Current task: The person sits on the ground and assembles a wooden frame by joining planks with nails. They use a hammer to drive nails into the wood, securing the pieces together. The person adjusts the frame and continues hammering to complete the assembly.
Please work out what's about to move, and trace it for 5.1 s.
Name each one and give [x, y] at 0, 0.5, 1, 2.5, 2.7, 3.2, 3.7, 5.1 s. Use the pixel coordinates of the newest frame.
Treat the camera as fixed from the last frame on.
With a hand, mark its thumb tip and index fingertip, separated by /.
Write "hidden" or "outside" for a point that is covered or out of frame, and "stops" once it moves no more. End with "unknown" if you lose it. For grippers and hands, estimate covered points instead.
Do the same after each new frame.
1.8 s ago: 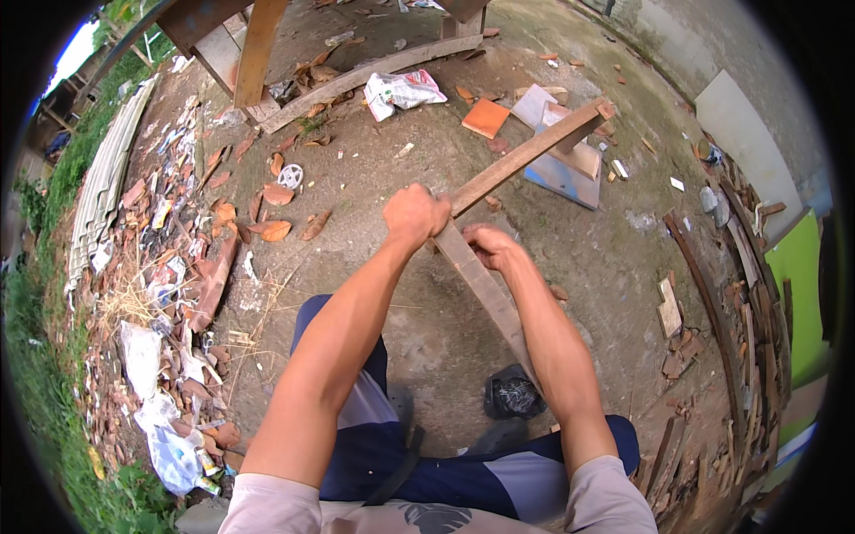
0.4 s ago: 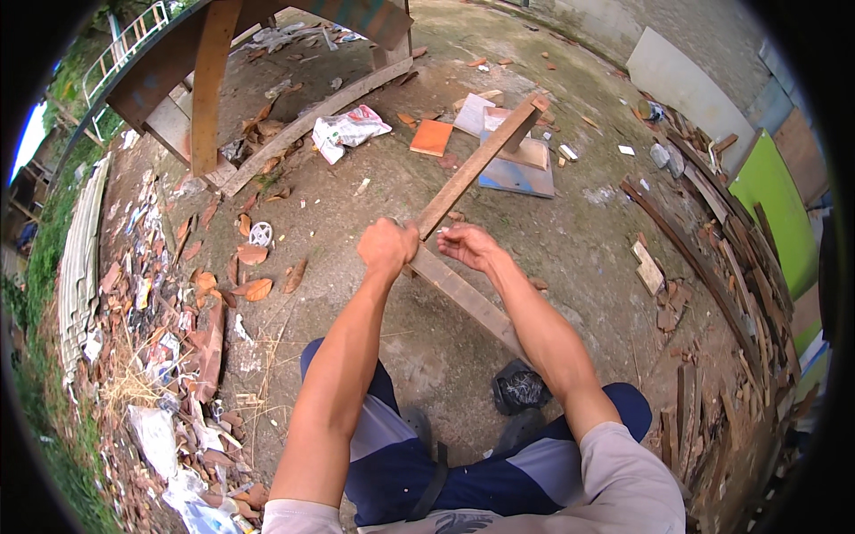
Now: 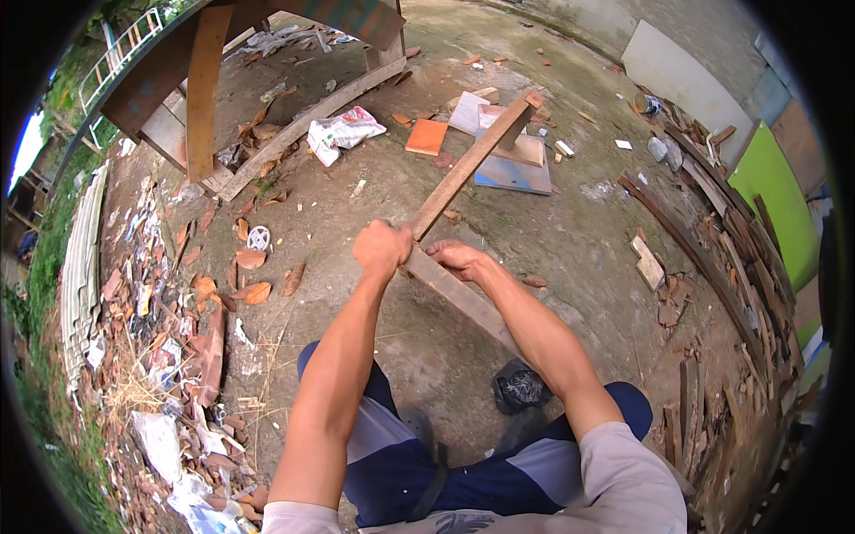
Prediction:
long pale wooden beam: [505, 331] [541, 360] [544, 359] [522, 360] [522, 358] [513, 358] [521, 354] hidden
U-shaped wooden frame: [470, 162] [467, 163] [479, 162] [558, 245] stops
left hand: [403, 224]/[387, 237] [409, 222]/[389, 234] [415, 216]/[398, 238] [335, 195]/[391, 224] [330, 195]/[395, 212] [323, 197]/[396, 203] [332, 198]/[411, 202] unknown
right hand: [424, 260]/[423, 259] [506, 250]/[508, 259] [507, 357]/[528, 317] [530, 390]/[550, 353] [531, 391]/[559, 359] [538, 397]/[562, 363] [542, 397]/[560, 359] unknown

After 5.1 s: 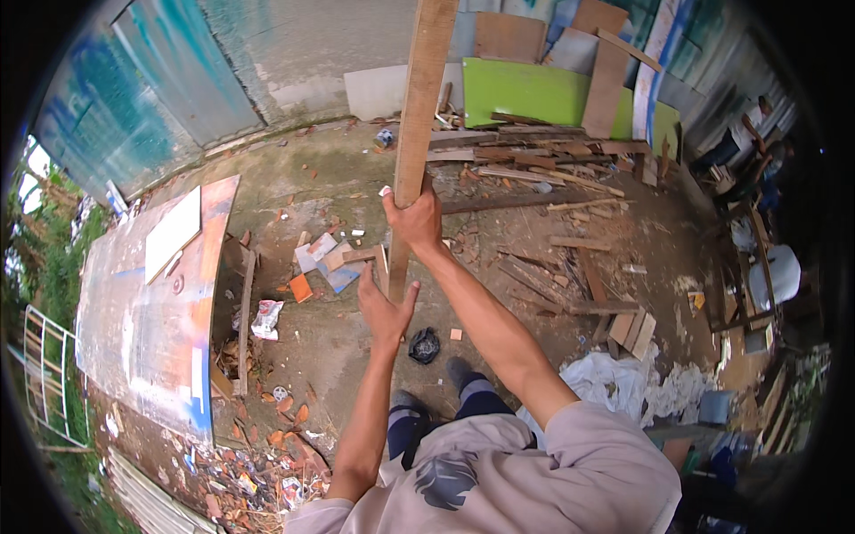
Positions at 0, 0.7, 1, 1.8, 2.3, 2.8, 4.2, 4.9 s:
long pale wooden beam: [413, 154] [555, 286] [550, 315] [536, 339] [533, 317] [527, 313] [534, 324] [586, 313]
H-shaped wooden frame: [590, 275] [590, 275] [590, 275] [590, 277] [592, 254] [589, 222] [590, 232] [590, 232]
left hand: [417, 285]/[373, 266] [528, 359]/[510, 337] [537, 389]/[514, 375] [534, 367]/[519, 357] [533, 346]/[518, 333] [528, 343]/[513, 332] [524, 344]/[516, 338] [602, 293]/[584, 281]
right hand: [391, 193]/[413, 177] [542, 293]/[550, 290] [576, 274]/[569, 279] [590, 306]/[603, 303] [591, 284]/[600, 283] [589, 253]/[593, 247] [580, 236]/[574, 242] [608, 263]/[596, 268]

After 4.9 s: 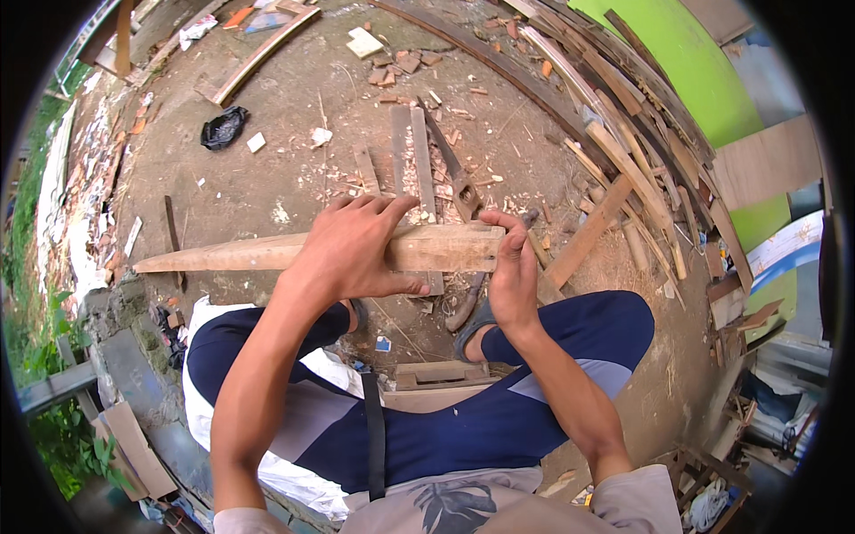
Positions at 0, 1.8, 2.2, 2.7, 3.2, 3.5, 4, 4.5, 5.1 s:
long pale wooden beam: [294, 251] [321, 205] [334, 212] [301, 210] [290, 205] [292, 230] [292, 227] [293, 228] [291, 215]
short notched wooden plank: [371, 190] [371, 190] [371, 190] [373, 187] [405, 203] [417, 206] [420, 201] [412, 203] [369, 223]
left hand: [420, 282]/[410, 200] [448, 216]/[423, 182] [440, 222]/[424, 200] [394, 218]/[374, 197] [398, 211]/[370, 187] [407, 244]/[382, 222] [408, 238]/[381, 214] [408, 240]/[384, 212] [403, 222]/[378, 202]
right hand: [516, 228]/[485, 217] [516, 207]/[512, 218] [477, 219]/[487, 222] [391, 245]/[405, 232] [405, 250]/[420, 235] [418, 260]/[443, 242] [409, 268]/[445, 244] [407, 267]/[441, 248] [419, 238]/[450, 240]

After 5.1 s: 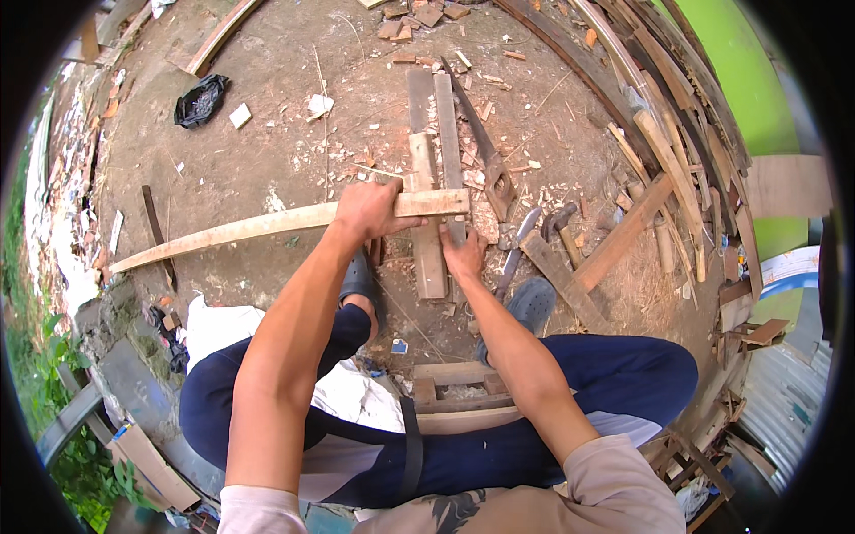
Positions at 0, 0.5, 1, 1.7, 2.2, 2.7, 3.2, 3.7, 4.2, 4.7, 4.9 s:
long pale wooden beam: [283, 220] [257, 194] [262, 204] [261, 203] [269, 202] [277, 213] [280, 224] [281, 228] [290, 231] [335, 222] [347, 218]
short notched wooden plank: [426, 220] [426, 220] [426, 220] [426, 220] [374, 224] [370, 204] [432, 194] [420, 206] [411, 226] stops
narrow grey wooden plank: [452, 176] [438, 193] [432, 185] [444, 190] [443, 179] stops
left hand: [424, 224]/[390, 194] [411, 181]/[372, 145] [415, 197]/[376, 166] [421, 195]/[381, 163] [421, 197]/[383, 168] [421, 214]/[387, 181] [422, 230]/[395, 197] [422, 231]/[396, 201] [420, 235]/[399, 208] [458, 230]/[437, 203] [454, 230]/[439, 202]
right hand: [437, 230]/[470, 228] [420, 244]/[448, 234] [414, 234]/[442, 222] [444, 234]/[467, 224] [377, 249]/[404, 229] [372, 256]/[404, 222] [414, 261]/[455, 236] [405, 248]/[446, 217] [480, 232]/[499, 220] [507, 196]/[499, 198] [503, 204]/[497, 199]

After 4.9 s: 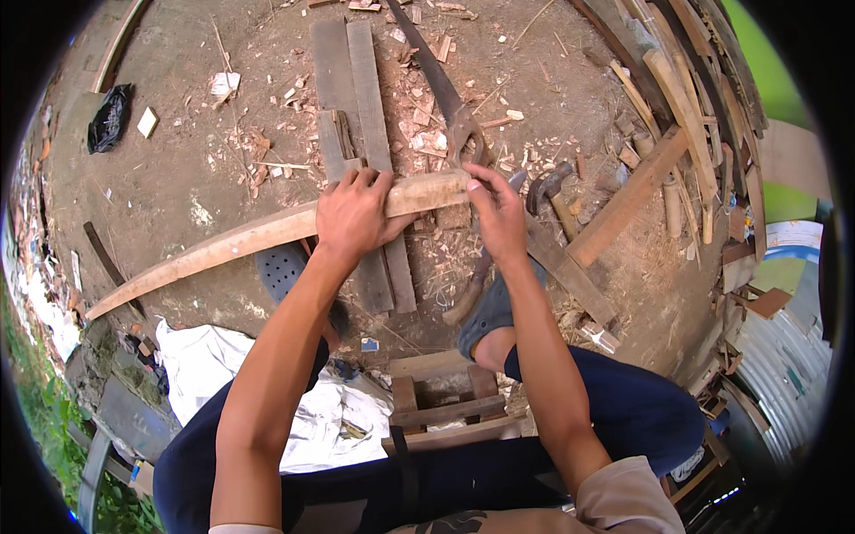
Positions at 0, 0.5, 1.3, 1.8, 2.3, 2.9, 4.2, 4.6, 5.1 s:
long pale wooden beam: [270, 230] [291, 223] [278, 228] [251, 263] [204, 489] [186, 528] [238, 239] [257, 237] [235, 242]
handsaw with wooden handle: [446, 96] [451, 103] [488, 101] [669, 265] [562, 501] outside [602, 228] [591, 262] [567, 224]
left hand: [411, 217]/[388, 182] [405, 216]/[388, 182] [420, 213]/[390, 172] [435, 253]/[396, 183] [393, 468]/[340, 504] outside [429, 217]/[405, 168] [432, 223]/[410, 180] [394, 216]/[370, 177]
right hand: [475, 179]/[466, 170] [456, 164]/[469, 151] [521, 151]/[505, 144] [687, 296]/[672, 248] [565, 516]/[580, 394] outside/[583, 498] [651, 267]/[644, 241] [599, 287]/[594, 260] [560, 274]/[567, 263]

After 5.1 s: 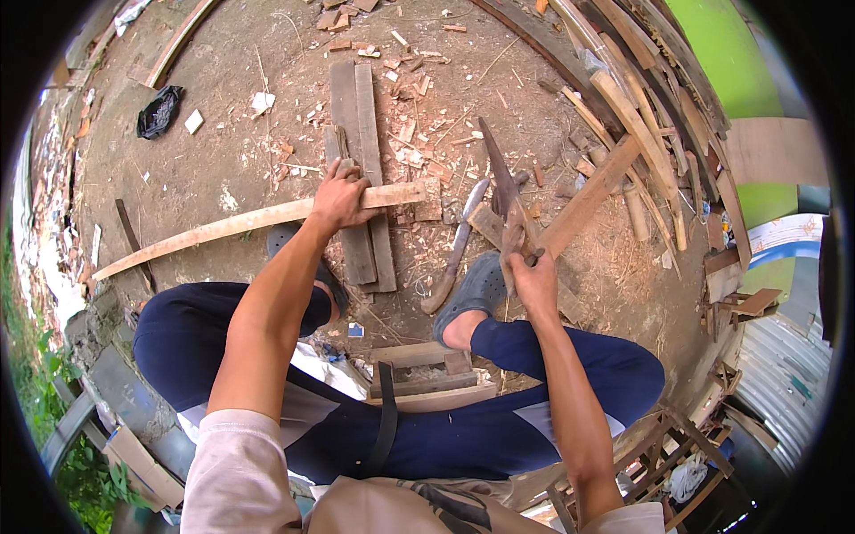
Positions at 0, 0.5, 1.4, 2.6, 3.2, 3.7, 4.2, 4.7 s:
handsaw with wooden handle: [508, 200] [499, 203] [463, 240] [472, 244] [454, 258] [434, 263] [436, 276] [438, 276]
left hand: [382, 211]/[366, 183] [394, 218]/[383, 190] [395, 220]/[386, 167] [405, 183]/[389, 185] [413, 179]/[392, 182] [418, 176]/[392, 184] [412, 181]/[379, 188] [406, 179]/[374, 187]
right hand: [511, 248]/[522, 246] [505, 233]/[501, 240] [461, 279]/[459, 284] [482, 302]/[474, 315] [462, 309]/[467, 313] [442, 317]/[468, 292] [431, 339]/[451, 301] [432, 346]/[452, 308]

